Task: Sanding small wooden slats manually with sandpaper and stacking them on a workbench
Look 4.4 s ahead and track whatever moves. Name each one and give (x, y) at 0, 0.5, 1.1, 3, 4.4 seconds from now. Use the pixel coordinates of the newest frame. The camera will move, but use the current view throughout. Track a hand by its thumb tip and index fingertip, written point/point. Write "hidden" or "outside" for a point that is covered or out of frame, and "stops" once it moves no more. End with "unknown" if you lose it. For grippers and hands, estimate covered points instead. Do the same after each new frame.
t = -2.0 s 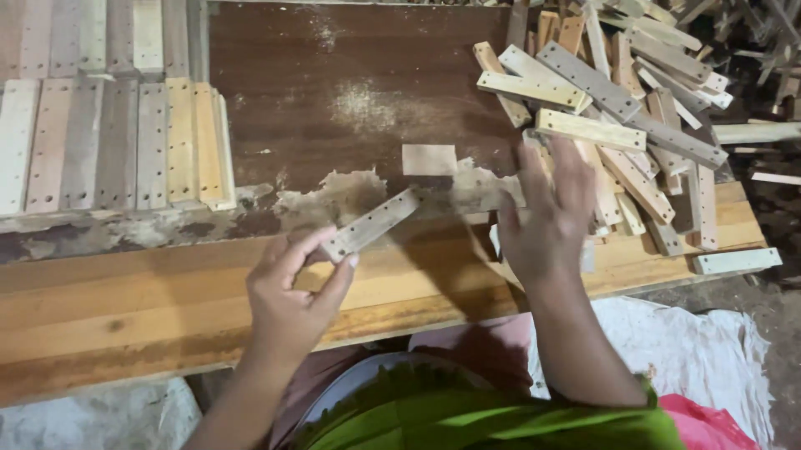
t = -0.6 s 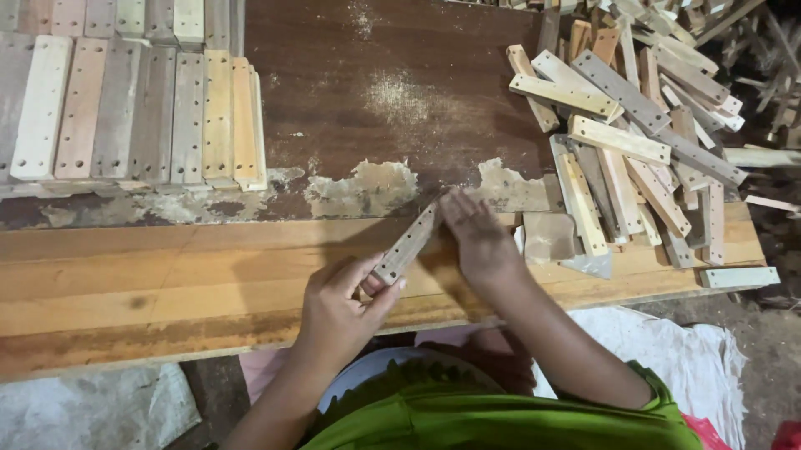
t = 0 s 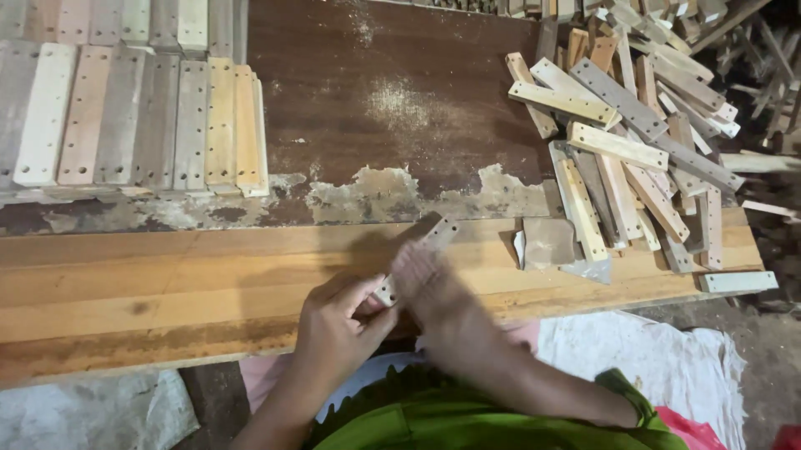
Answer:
grey-brown wooden slat with holes: (419, 256) (426, 260) (415, 265) (420, 247) (407, 271)
flat pinkish-brown sandpaper piece: hidden hidden (461, 229) hidden (461, 209)
left hand: (393, 305)/(389, 280) (389, 308)/(391, 284) (395, 304)/(388, 278) (386, 303)/(372, 294) (393, 296)/(390, 273)
right hand: (443, 302)/(408, 254) (442, 308)/(405, 277) (468, 280)/(445, 233) (415, 258)/(399, 251) (462, 262)/(431, 224)

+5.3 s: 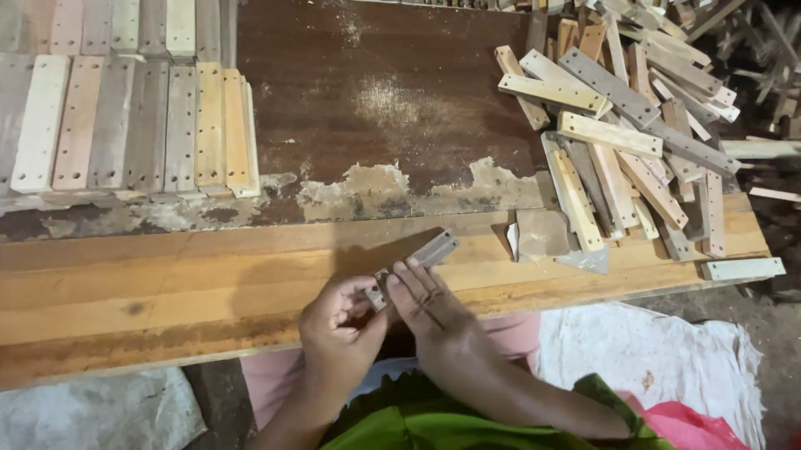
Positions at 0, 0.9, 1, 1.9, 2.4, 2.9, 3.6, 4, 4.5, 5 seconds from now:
grey-brown wooden slat with holes: (413, 266) (409, 256) (401, 268) (407, 261) (397, 277) (398, 266) (191, 151) (138, 120) (148, 121) (148, 121)
flat pinkish-brown sandpaper piece: (393, 280) hidden hidden (453, 218) (410, 253) (372, 286) (278, 183) (195, 125) (293, 187) (519, 220)
curled white-backed sandpaper piece: (539, 234) (539, 234) (539, 234) (539, 234) (539, 234) (539, 234) (539, 234) (539, 234) (558, 232) (579, 230)
left hand: (394, 301)/(377, 280) (389, 300)/(352, 260) (399, 301)/(355, 260) (387, 294)/(381, 271) (385, 300)/(379, 284) (367, 306)/(371, 300) (201, 218)/(161, 196) (154, 186)/(120, 178) (178, 190)/(130, 166) (514, 184)/(533, 140)
right hand: (446, 319)/(397, 276) (429, 306)/(387, 276) (453, 264)/(425, 228) (468, 257)/(445, 220) (460, 272)/(417, 235) (400, 335)/(375, 278) (200, 135)/(222, 142) (151, 110)/(188, 106) (230, 126)/(251, 141) (515, 218)/(512, 197)

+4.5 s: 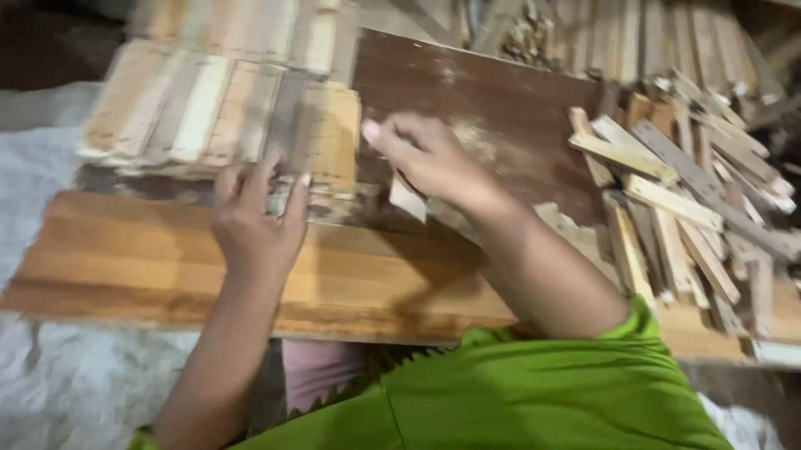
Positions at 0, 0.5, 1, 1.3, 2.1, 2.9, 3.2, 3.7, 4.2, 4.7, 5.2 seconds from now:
pale cream wooden slat with holes: (675, 204) (675, 204) (678, 200) (623, 208) (510, 263) (506, 265) (504, 259) (499, 261) (495, 257) (495, 256) (492, 249)
flat pinkish-brown sandpaper piece: (408, 198) (584, 264) (628, 263) (637, 265) (618, 276) stops
curled white-backed sandpaper piece: (618, 280) (641, 282) (666, 284) (678, 297) hidden (539, 235) (497, 254) (525, 229) (529, 225) (526, 223) (519, 223)
left hand: (308, 183)/(284, 157) (585, 231)/(611, 195) (631, 204)/(637, 192) (590, 222)/(599, 204) (483, 294)/(478, 265) (480, 301)/(464, 253) (475, 297)/(474, 265) (479, 299)/(471, 268) (474, 298)/(466, 266) (471, 296)/(460, 266) (472, 281)/(460, 256)
right hand: (373, 139)/(380, 154) (579, 262)/(579, 242) (639, 271)/(656, 271) (674, 277)/(691, 268) (524, 304)/(536, 257) (528, 265)/(523, 235) (517, 285)/(498, 253) (516, 266)/(506, 237) (526, 258)/(514, 222) (514, 261)/(507, 228) (527, 244)/(516, 213)

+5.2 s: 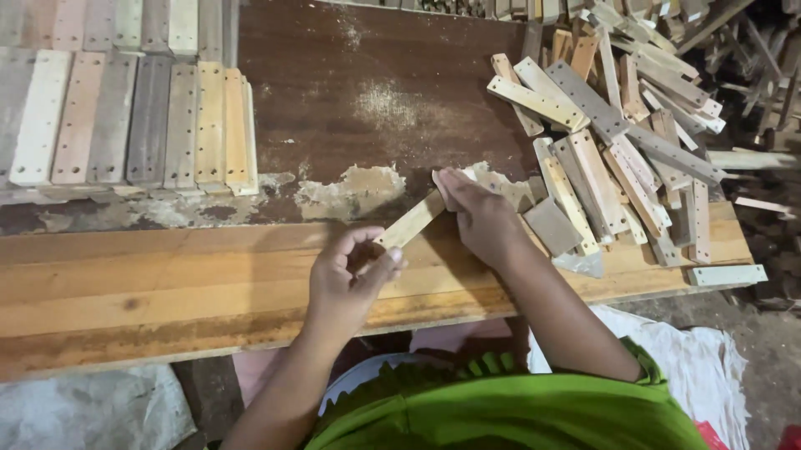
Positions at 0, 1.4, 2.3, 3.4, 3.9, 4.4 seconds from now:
pale cream wooden slat with holes: (412, 221) (424, 229) (421, 240) (425, 231) (422, 227) (420, 217)
curled white-backed sandpaper piece: (452, 186) (391, 235) (467, 212) (414, 244) (403, 249) (421, 228)
left hand: (394, 259)/(381, 234) (393, 263)/(387, 253) (402, 277)/(380, 238) (394, 277)/(368, 226) (390, 279)/(369, 224) (391, 266)/(368, 223)
right hand: (462, 207)/(447, 176) (409, 276)/(397, 227) (480, 231)/(464, 198) (426, 281)/(414, 234) (424, 276)/(393, 245) (399, 301)/(397, 234)

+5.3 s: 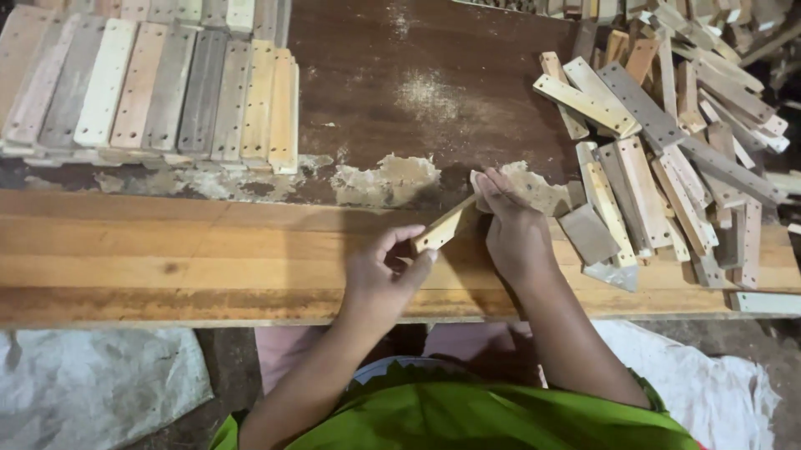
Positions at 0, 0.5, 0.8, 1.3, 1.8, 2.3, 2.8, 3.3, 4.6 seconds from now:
pale cream wooden slat with holes: (446, 226) (447, 230) (445, 236) (353, 164) (229, 86) stops
pale yellow wooden slat with holes: (581, 104) (581, 104) (581, 104) (581, 104) (581, 104) (581, 104) (594, 104) (552, 137) (454, 228)
curled white-backed sandpaper piece: (484, 190) (486, 190) (480, 192) (425, 146) (254, 33) (313, 74) (552, 218) (574, 214) (437, 234)
left hand: (432, 261)/(420, 236) (424, 259)/(422, 247) (429, 259)/(423, 250) (336, 218)/(317, 199) (232, 153)/(194, 136) (259, 151)/(214, 117) (551, 135)/(561, 95) (526, 151)/(532, 126) (429, 264)/(423, 245)
right hand: (495, 211)/(473, 184) (489, 230)/(470, 195) (484, 227)/(462, 195) (401, 147)/(410, 124) (246, 60)/(263, 55) (275, 90)/(295, 41) (535, 229)/(551, 207) (573, 213)/(575, 209) (476, 261)/(449, 229)

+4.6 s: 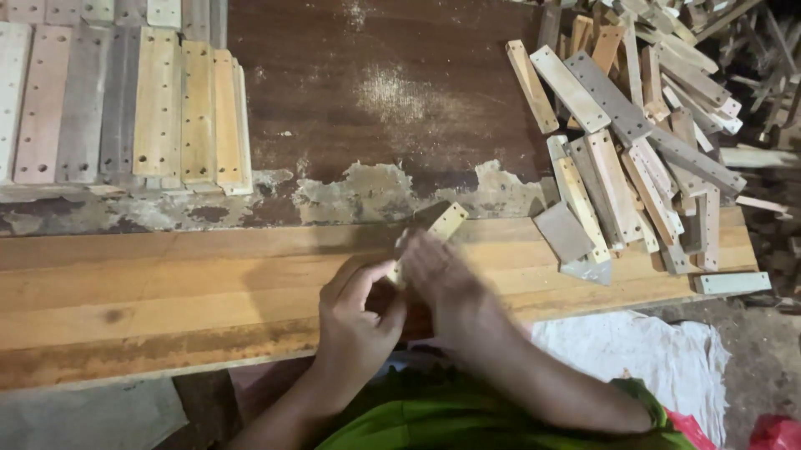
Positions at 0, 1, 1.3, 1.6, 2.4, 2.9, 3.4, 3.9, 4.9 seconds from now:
pale yellow wooden slat with holes: (429, 241) (420, 248) (424, 239) (422, 244) (415, 256) (418, 252) (416, 260) (418, 264) (418, 247)
curled white-backed sandpaper piece: (412, 246) (453, 190) (396, 253) (395, 264) (453, 199) (453, 196) (460, 220) (438, 222) (379, 273)
left hand: (405, 285)/(397, 266) (405, 285)/(395, 261) (384, 295)/(390, 264) (390, 290)/(391, 264) (403, 286)/(388, 287) (400, 289)/(390, 286) (407, 295)/(393, 276) (414, 301)/(378, 253) (402, 297)/(374, 250)
right hand: (455, 272)/(424, 241) (471, 237)/(439, 197) (429, 290)/(391, 258) (431, 292)/(395, 249) (482, 237)/(442, 196) (480, 219)/(447, 184) (481, 233)/(456, 206) (453, 253)/(432, 220) (417, 314)/(382, 262)

